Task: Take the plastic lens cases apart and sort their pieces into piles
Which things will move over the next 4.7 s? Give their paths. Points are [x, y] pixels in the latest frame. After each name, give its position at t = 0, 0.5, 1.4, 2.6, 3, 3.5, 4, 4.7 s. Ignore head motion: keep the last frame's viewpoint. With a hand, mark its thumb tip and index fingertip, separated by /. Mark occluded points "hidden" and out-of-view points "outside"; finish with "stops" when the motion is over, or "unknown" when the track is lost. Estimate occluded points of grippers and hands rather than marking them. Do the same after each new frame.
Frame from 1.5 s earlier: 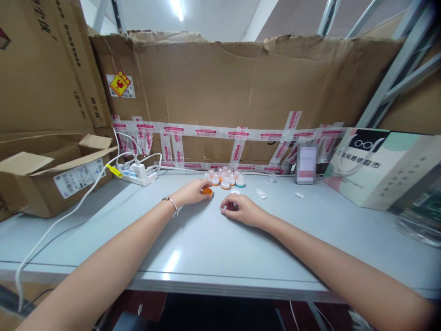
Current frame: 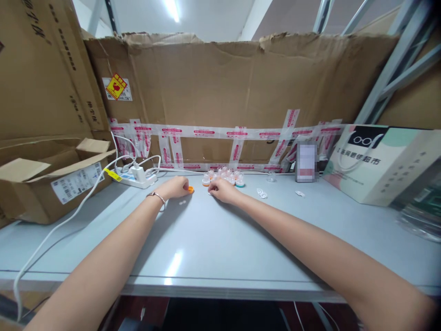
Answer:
orange lens case cap: [191, 189] [180, 190] hidden [179, 191] stops
teal lens case cap: [240, 185] [240, 185] [240, 184] [230, 212] [231, 213] [228, 215] stops
clear lens case cup: [240, 178] [240, 178] [240, 178] [230, 204] [231, 205] [229, 205] [230, 204] [262, 172]
left hand: [192, 191]/[186, 191] [175, 193]/[176, 192] [196, 180]/[193, 180] [235, 222]/[224, 213] [233, 221]/[224, 215] [231, 223]/[225, 216] [231, 222]/[225, 216] [233, 223]/[228, 213]
right hand: [213, 193]/[209, 194] [218, 186]/[213, 183] [238, 185]/[243, 182] [226, 213]/[230, 204] [224, 211]/[233, 207] [228, 211]/[226, 204] [223, 214]/[227, 204] [262, 176]/[260, 171]

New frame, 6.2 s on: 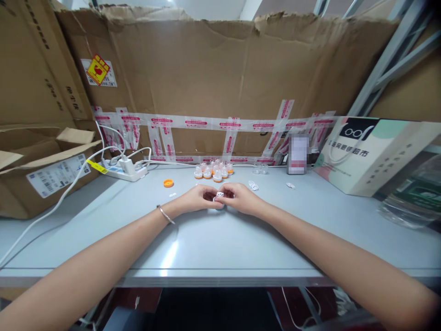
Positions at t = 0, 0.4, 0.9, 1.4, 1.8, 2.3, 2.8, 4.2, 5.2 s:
white lens holder stem: [220, 195] [223, 181] [227, 160] [224, 163] [221, 164] [221, 168] [225, 172] [209, 165] [221, 166]
white lens basket lid: hidden hidden [229, 156] [225, 161] [222, 161] [222, 168] [225, 174] [265, 182] hidden
white lens basket lid: hidden hidden hidden hidden hidden hidden hidden [209, 163] [222, 165]
left hand: [223, 206]/[224, 202] [224, 210]/[224, 201] [220, 173]/[221, 160] [221, 171]/[224, 161] [219, 170]/[225, 159] [218, 173]/[230, 161] [218, 177]/[231, 171] [211, 170]/[217, 159] [218, 171]/[221, 167]
right hand: [217, 200]/[220, 201] [221, 183]/[220, 184] [229, 160]/[234, 156] [225, 168]/[234, 167] [228, 167]/[230, 168] [229, 169]/[224, 165] [226, 172]/[224, 171] [266, 184]/[267, 181] [222, 170]/[220, 174]

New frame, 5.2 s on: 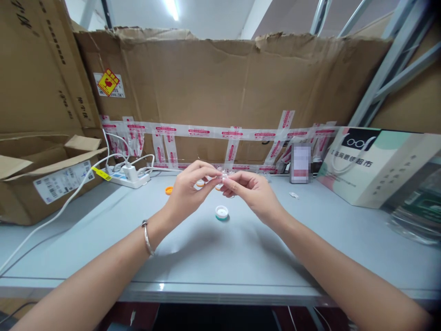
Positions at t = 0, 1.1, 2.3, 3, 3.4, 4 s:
white lens holder stem: [223, 177] [228, 186] [215, 178] [223, 189] [260, 170] hidden
white lens basket lid: [225, 176] [228, 188] [255, 185] [254, 194] [254, 199] [254, 199]
left hand: [221, 181]/[224, 177] [220, 193]/[230, 185] [217, 184]/[218, 180] [223, 195]/[228, 191] [229, 202]/[228, 191] [227, 206]/[224, 205]
right hand: [225, 181]/[223, 184] [231, 180]/[229, 189] [254, 186]/[256, 186] [224, 190]/[224, 193] [261, 171]/[261, 174] unknown

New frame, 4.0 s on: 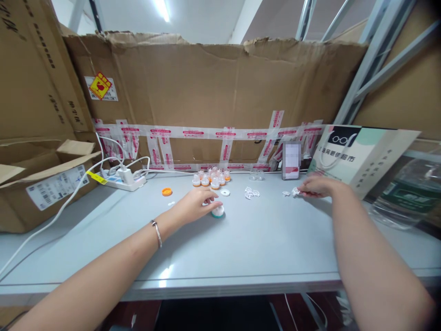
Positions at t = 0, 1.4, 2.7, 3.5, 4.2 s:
orange lens case cap: [167, 191] [167, 191] [167, 191] [166, 191] [190, 191]
white round cap liner: [218, 210] [222, 194] [205, 199] [199, 192] [199, 192]
small white disc: hidden [196, 193] [197, 191] [157, 194] hidden
left hand: [222, 203]/[220, 203] [218, 217]/[217, 208] [199, 191]/[202, 189] [155, 194]/[162, 191] [186, 188]/[191, 189]

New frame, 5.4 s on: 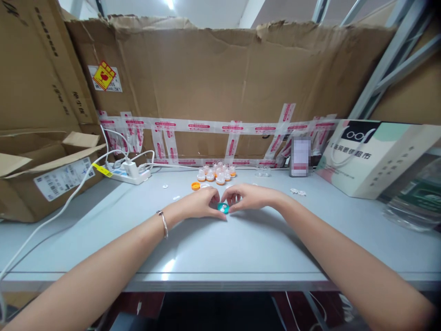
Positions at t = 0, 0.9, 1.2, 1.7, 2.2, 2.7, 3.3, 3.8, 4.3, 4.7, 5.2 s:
tiny white plastic piece: [223, 209] hidden hidden hidden [202, 185] [192, 190] [179, 197] stops
left hand: [226, 217]/[218, 204] [221, 204]/[216, 206] [217, 205]/[213, 208] [217, 204]/[213, 206] [200, 189]/[201, 192] [179, 199]/[177, 203] [223, 211]/[221, 201] [222, 209]/[220, 204] [222, 209]/[223, 205] [223, 210]/[224, 206] [223, 205]/[222, 196]
right hand: [229, 212]/[224, 206] [222, 212]/[224, 204] [222, 211]/[222, 204] [222, 211]/[222, 206] [221, 213]/[223, 205] [221, 213]/[223, 204] [222, 212]/[221, 200] [224, 206]/[222, 205] [223, 207]/[223, 206] [223, 210]/[225, 208] [225, 196]/[227, 196]

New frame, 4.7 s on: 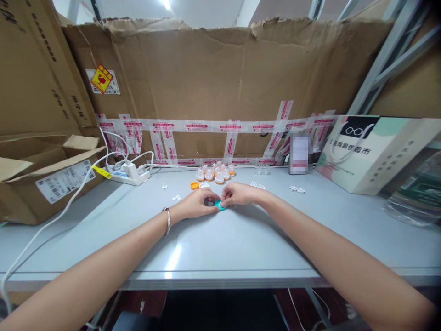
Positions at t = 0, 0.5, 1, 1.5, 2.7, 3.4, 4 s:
left hand: [221, 209]/[222, 204] [221, 203]/[220, 194] [209, 191]/[207, 190] [168, 201]/[170, 199] [216, 203]/[213, 205] [216, 204]/[211, 207] [201, 181]/[199, 183]
right hand: [221, 209]/[224, 206] [223, 195]/[225, 194] [218, 186]/[219, 187] [229, 217]/[222, 202] [221, 212]/[218, 204] stops

